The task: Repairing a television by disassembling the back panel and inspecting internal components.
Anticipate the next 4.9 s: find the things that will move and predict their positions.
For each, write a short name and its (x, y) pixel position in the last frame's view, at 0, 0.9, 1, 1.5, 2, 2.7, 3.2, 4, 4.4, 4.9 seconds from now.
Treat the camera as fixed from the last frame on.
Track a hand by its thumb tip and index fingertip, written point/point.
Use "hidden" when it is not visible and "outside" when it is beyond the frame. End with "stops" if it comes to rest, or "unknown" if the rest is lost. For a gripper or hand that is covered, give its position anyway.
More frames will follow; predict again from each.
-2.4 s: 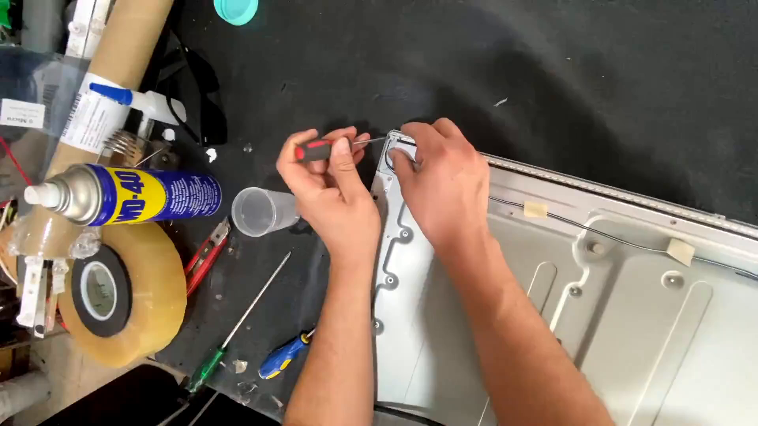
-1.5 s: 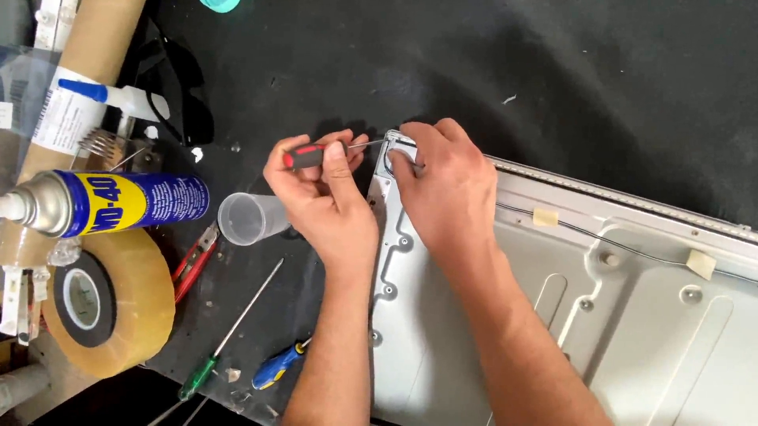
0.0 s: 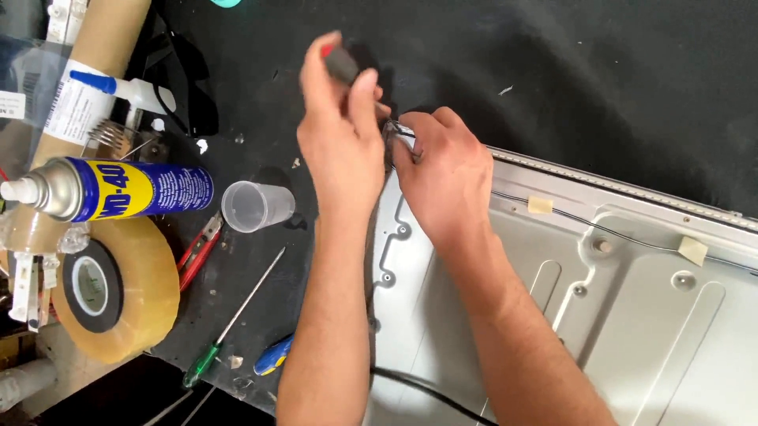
red and black screwdriver: (351, 73) (372, 54) (353, 61) (337, 86) (327, 93) (345, 84) (337, 87) (340, 93) (353, 67) (358, 73)
left hand: (363, 79)/(341, 41) (382, 66)/(359, 16) (362, 68)/(345, 26) (348, 85)/(323, 55) (325, 83)/(308, 65) (356, 85)/(328, 53) (348, 87)/(321, 60) (350, 92)/(324, 67) (366, 73)/(345, 37) (364, 90)/(353, 54)
right hand: (409, 145)/(404, 137) (404, 142)/(401, 130) (403, 144)/(401, 128) (402, 139)/(402, 129) (398, 140)/(402, 128) (405, 141)/(401, 130) (402, 143)/(402, 130) (404, 144)/(403, 132) (407, 144)/(403, 130) (401, 166)/(403, 138)

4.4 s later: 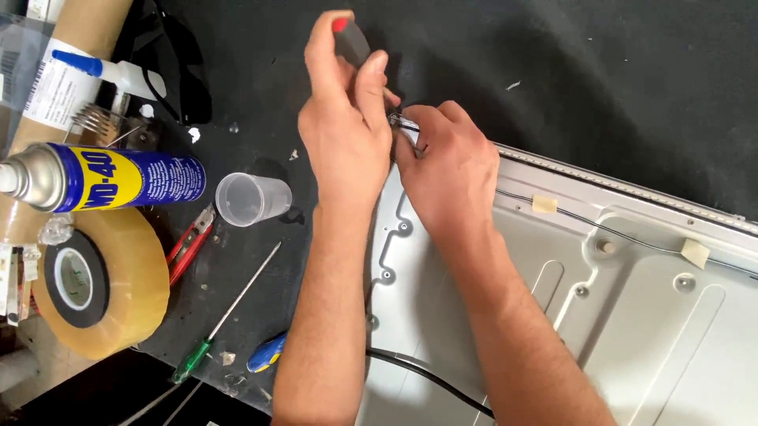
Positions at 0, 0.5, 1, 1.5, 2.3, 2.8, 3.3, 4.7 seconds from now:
red and black screwdriver: (358, 53) (363, 61) (285, 74) (346, 182) (341, 173) (318, 174) (312, 184) (352, 214)
thin black and white wire: (509, 194) (511, 205) (432, 200) (432, 200) (410, 177) (406, 170) (402, 171) (373, 210)
left hand: (372, 60)/(350, 21) (369, 79)/(357, 40) (293, 67)/(260, 58) (345, 190)/(324, 207) (341, 187)/(332, 170) (319, 189)/(304, 161) (324, 196)/(307, 186) (387, 202)/(358, 192)
right hand: (410, 136)/(406, 122) (403, 160)/(406, 131) (581, 85)/(581, 72) (429, 132)/(430, 134) (385, 178)/(400, 164) (385, 182)/(399, 155) (393, 166)/(391, 176) (379, 197)/(372, 194)

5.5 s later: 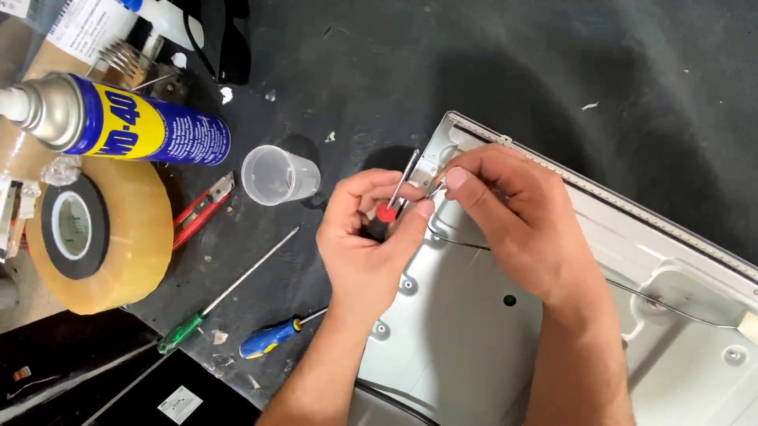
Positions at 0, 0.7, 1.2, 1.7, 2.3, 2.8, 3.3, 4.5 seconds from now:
red and black screwdriver: (387, 211) (387, 211) (385, 211) (385, 211) (386, 211) (385, 210) (393, 209) (414, 184)
thin black and white wire: (464, 244) (465, 254) (460, 251) (459, 251) (460, 253) (458, 253) (465, 245) (443, 229)
left hand: (426, 205)/(398, 181) (426, 203)/(393, 176) (418, 203)/(385, 188) (418, 204)/(383, 192) (423, 206)/(387, 193) (420, 207)/(386, 192) (423, 210)/(396, 193) (411, 196)/(407, 186)
right hand: (454, 174)/(449, 200) (446, 180)/(455, 210) (444, 180)/(453, 212) (444, 181)/(444, 206) (445, 180)/(458, 214) (441, 180)/(464, 219) (453, 168)/(439, 185) (446, 153)/(469, 116)

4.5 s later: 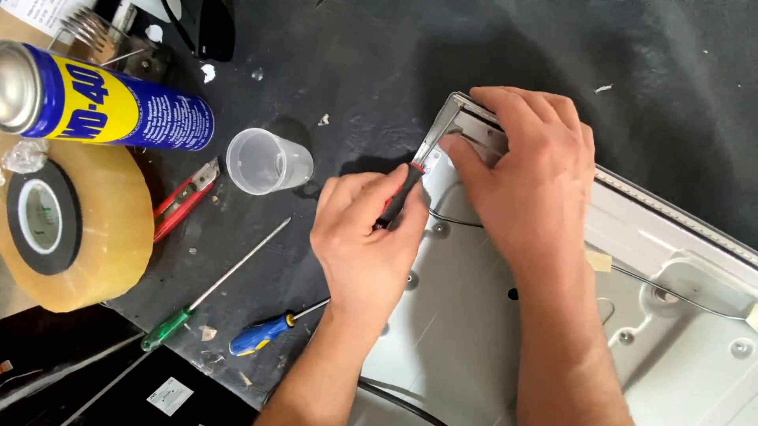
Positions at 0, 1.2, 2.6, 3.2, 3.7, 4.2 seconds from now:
red and black screwdriver: (415, 172) (426, 174) (422, 174) (433, 178) (441, 185) (440, 176)
left hand: (412, 184)/(407, 173) (418, 182)/(423, 176) (408, 210)/(393, 192) (428, 213)/(403, 260) (453, 229)/(424, 187) (452, 208)/(427, 188)
right hand: (449, 138)/(475, 98) (447, 145)/(439, 179) (439, 140)/(436, 178) (439, 127)/(455, 183) (447, 120)/(462, 174) (455, 108)/(450, 150)

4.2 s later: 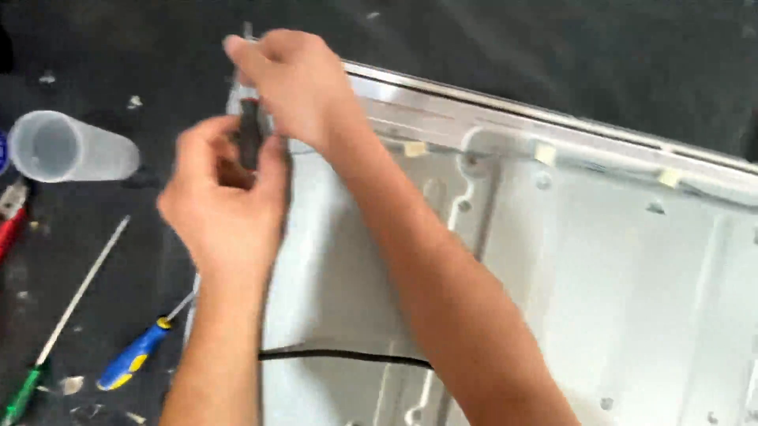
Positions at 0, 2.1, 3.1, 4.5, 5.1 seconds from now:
red and black screwdriver: (249, 112) (605, 224) (602, 251) (53, 294) (30, 301)
left hand: (273, 140)/(238, 124) (598, 279)/(608, 263) (609, 286)/(598, 238) (48, 314)/(38, 296) (29, 324)/(16, 300)
right hand: (232, 41)/(254, 89) (615, 187)/(606, 215) (631, 208)/(604, 232) outside (488, 338)/(480, 376)

